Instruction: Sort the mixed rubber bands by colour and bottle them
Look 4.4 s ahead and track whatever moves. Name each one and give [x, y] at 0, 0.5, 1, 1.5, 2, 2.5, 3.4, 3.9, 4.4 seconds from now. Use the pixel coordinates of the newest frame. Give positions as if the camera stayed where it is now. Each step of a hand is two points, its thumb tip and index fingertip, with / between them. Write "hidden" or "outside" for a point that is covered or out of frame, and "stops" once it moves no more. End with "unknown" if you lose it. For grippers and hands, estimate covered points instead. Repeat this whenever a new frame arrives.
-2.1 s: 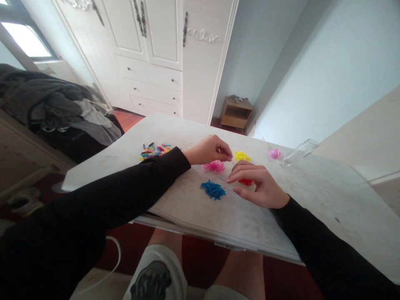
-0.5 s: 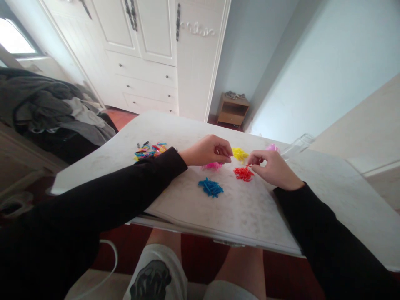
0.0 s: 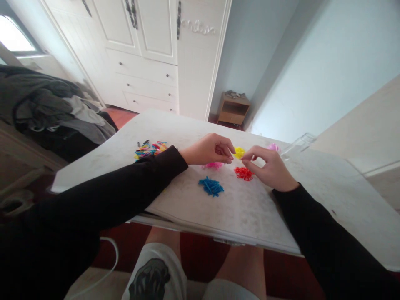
left hand: [232, 164]/[234, 157] [233, 169]/[235, 159] [234, 172]/[237, 160] [234, 169]/[234, 164] [234, 165]/[240, 155] [216, 145]/[220, 149] [230, 159]/[227, 156] [232, 158]/[229, 154] [235, 161]/[230, 155]
right hand: [244, 161]/[243, 163] [237, 168]/[230, 166] [235, 167]/[233, 168] [239, 162]/[239, 166] [242, 160]/[241, 163] [241, 159]/[240, 152] [238, 163]/[236, 163] [233, 172]/[226, 164] [236, 168]/[227, 162]

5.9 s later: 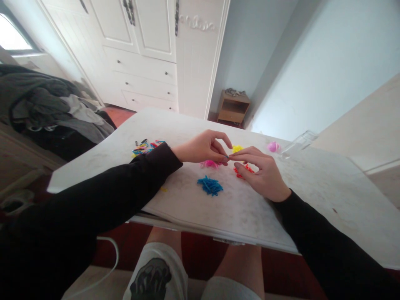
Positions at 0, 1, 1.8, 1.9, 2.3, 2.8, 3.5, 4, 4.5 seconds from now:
black rubber band: hidden hidden hidden hidden hidden [214, 141] [219, 153] [217, 155] [215, 139]
left hand: [232, 164]/[230, 151] [234, 165]/[231, 154] [234, 165]/[230, 154] [233, 162]/[229, 153] [229, 158]/[230, 153] [228, 150]/[224, 145] [213, 155]/[221, 156] [214, 155]/[218, 156] [215, 135]/[216, 136]
right hand: [236, 163]/[227, 160] [231, 165]/[230, 161] [249, 149]/[249, 151] [249, 148]/[250, 149] [246, 151]/[248, 151] [245, 153]/[246, 153] [245, 150]/[247, 150] [247, 151]/[246, 152] [249, 151]/[247, 152]

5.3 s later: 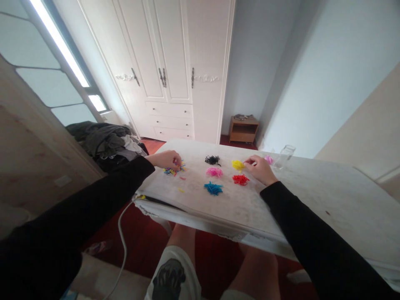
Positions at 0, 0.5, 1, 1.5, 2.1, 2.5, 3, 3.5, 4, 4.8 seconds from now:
yellow rubber band: [181, 192] [181, 192] [181, 192] [181, 192] [182, 191] hidden hidden hidden [219, 161] [221, 166]
left hand: [179, 170]/[178, 168] [179, 165]/[175, 162] [181, 164]/[176, 165] [177, 161]/[178, 166] [183, 192]/[181, 188] [184, 179]/[181, 181] [201, 159]/[206, 158] [220, 158]/[226, 155] [224, 165]/[229, 163] [224, 170]/[231, 167]
right hand: [246, 164]/[245, 165] [245, 164]/[245, 166] [245, 165]/[244, 167] [244, 165]/[244, 167] [243, 166]/[243, 168] [243, 167]/[243, 169] [244, 166]/[244, 168] [243, 163]/[244, 165] [230, 171]/[226, 167] [232, 168]/[232, 169]

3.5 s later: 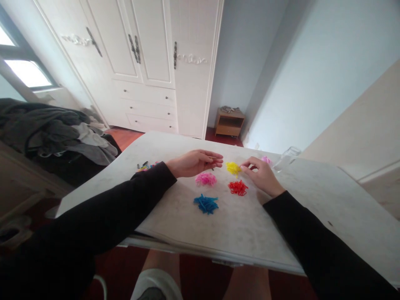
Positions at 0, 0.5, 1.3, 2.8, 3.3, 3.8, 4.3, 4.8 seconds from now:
yellow rubber band: hidden [213, 167] [217, 175] [221, 176] hidden hidden hidden hidden
pinkish-red rubber band: hidden hidden hidden [223, 179] [227, 178] [242, 180] hidden hidden
left hand: [214, 162]/[222, 158] [220, 173]/[227, 169] [221, 181]/[230, 175] [220, 180]/[230, 175] [223, 176]/[230, 177] [219, 170]/[211, 167] [209, 171]/[213, 173] [213, 170]/[214, 170]
right hand: [241, 167]/[241, 169] [228, 181]/[224, 176] [230, 176]/[230, 178] [230, 186]/[222, 182] [232, 184]/[226, 183] [242, 170]/[246, 183] [242, 171]/[247, 184] [237, 173]/[246, 186]

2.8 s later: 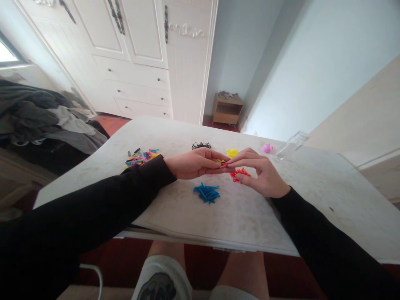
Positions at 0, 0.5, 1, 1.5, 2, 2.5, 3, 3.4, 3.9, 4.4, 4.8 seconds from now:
yellow rubber band: [223, 163] hidden hidden hidden hidden [215, 160] [217, 162] [221, 172] [229, 165] [242, 150] [242, 151]
pinkish-red rubber band: [225, 167] [229, 165] [245, 167] hidden hidden hidden hidden hidden hidden hidden hidden
left hand: [223, 167]/[233, 162] [226, 162]/[233, 163] [222, 156]/[212, 153] [209, 157]/[213, 160] [214, 157]/[215, 157] [225, 167]/[225, 154] [224, 171]/[229, 156] [226, 179]/[233, 161] [229, 173]/[225, 163] [204, 142]/[204, 142] [203, 143]/[203, 141]
right hand: [234, 173]/[225, 170] [236, 171]/[230, 171] [246, 156]/[249, 170] [245, 157]/[250, 171] [240, 159]/[248, 174] [236, 164]/[236, 168] [233, 166]/[230, 166] [223, 177]/[215, 170] [231, 165]/[229, 168] [244, 150]/[242, 150] [244, 151]/[242, 152]

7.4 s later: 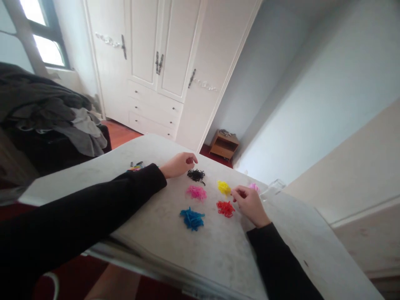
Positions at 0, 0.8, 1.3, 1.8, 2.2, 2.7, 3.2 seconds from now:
right hand: [232, 189]/[234, 200] [232, 187]/[238, 197] [262, 189]/[242, 197] [262, 197]/[239, 197] [227, 192]/[235, 200] [231, 191]/[235, 202] [230, 190]/[232, 199]

